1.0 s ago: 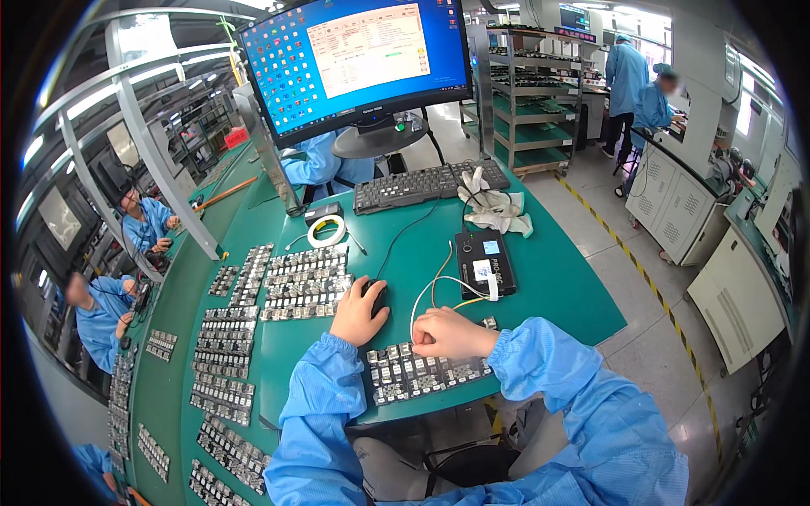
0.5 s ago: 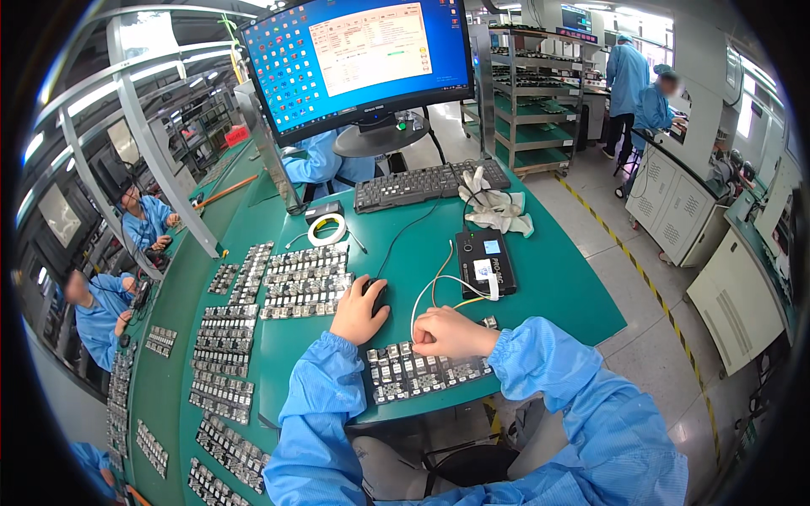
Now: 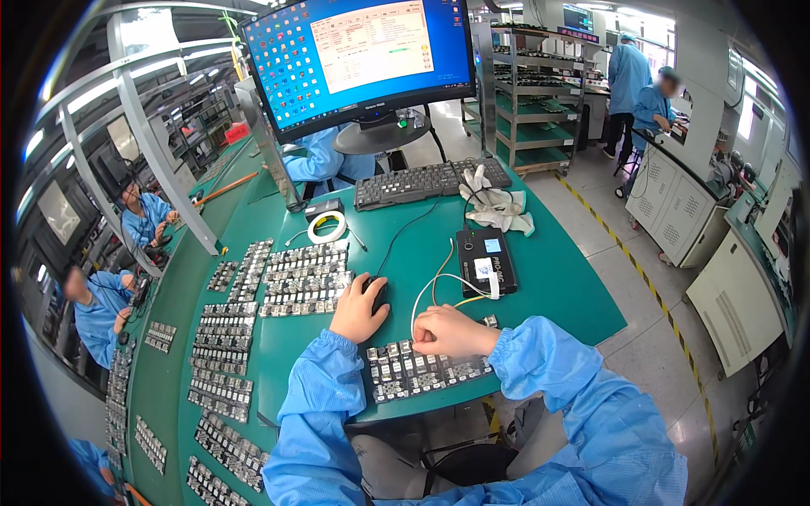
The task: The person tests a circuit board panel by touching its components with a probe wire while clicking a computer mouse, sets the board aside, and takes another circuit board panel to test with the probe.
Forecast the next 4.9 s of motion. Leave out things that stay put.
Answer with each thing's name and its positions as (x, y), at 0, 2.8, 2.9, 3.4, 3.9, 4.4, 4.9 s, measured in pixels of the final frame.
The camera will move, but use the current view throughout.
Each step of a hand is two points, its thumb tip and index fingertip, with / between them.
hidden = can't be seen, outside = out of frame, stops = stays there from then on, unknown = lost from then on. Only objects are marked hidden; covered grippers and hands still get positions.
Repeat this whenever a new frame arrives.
white probe wire: (423, 290) (423, 290) (423, 290) (423, 289) (423, 289) (427, 284) (406, 301)

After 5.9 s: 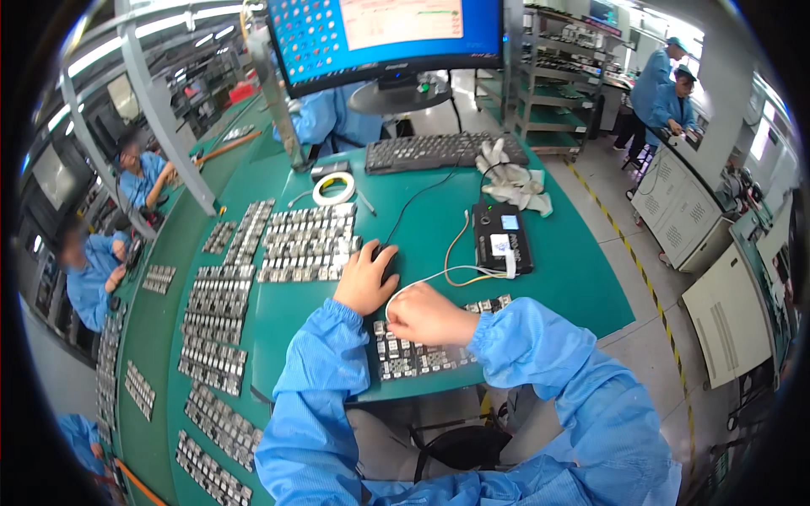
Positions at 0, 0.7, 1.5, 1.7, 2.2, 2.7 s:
white probe wire: (424, 280) (435, 261) stops

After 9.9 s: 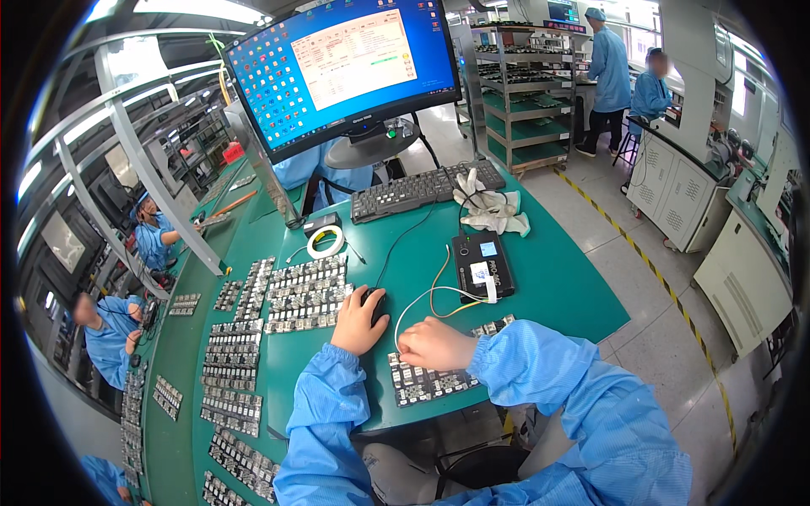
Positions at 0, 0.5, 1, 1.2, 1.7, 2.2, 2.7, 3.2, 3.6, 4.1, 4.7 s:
white probe wire: (421, 296) (422, 297) (421, 297) (421, 297) (411, 304) (437, 279) (448, 261) (434, 286) (444, 277) stops
circuit board panel: (451, 368) (451, 368) (451, 368) (451, 368) (451, 368) (448, 364) (349, 422) (164, 443) (188, 444) (181, 438) (180, 428)
right hand: (403, 360)/(410, 355) (403, 362)/(410, 355) (402, 362)/(409, 356) (401, 361)/(409, 356) (404, 358)/(408, 351) (438, 271)/(439, 275) (448, 260)/(447, 262) (436, 295)/(438, 296) (449, 293)/(458, 293) (447, 300)/(453, 301) (449, 300)/(457, 300)

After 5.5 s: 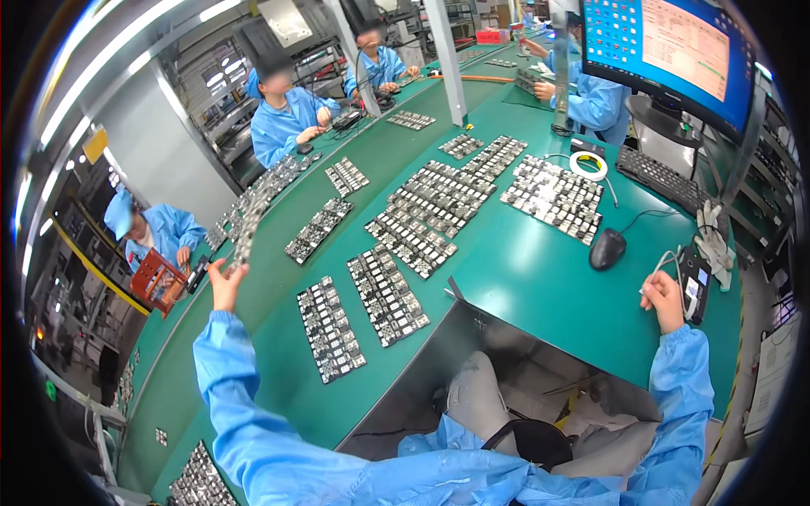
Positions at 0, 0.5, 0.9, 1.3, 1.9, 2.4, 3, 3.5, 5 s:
white probe wire: (662, 261) (669, 279) (666, 314) (659, 278) (665, 255) (660, 264) (659, 262) (658, 259) (662, 266)
circuit board panel: (249, 228) (553, 305) (520, 320) (595, 318) (601, 312) (595, 317) (593, 317) (598, 314) (610, 322)
left hand: (242, 269)/(220, 260) (486, 347)/(489, 279) (504, 377)/(473, 336) (583, 410)/(592, 360) (590, 346)/(606, 292) (591, 261)/(601, 228) (542, 300)/(554, 260) (564, 311)/(574, 268) (605, 264)/(613, 232)
right hand: (646, 284)/(647, 286) (648, 314)/(647, 311) (632, 369)/(631, 367) (633, 321)/(631, 322) (640, 293)/(642, 292) (635, 305)/(637, 304) (634, 307)/(636, 306) (632, 305)/(634, 302) (638, 312)/(641, 311)

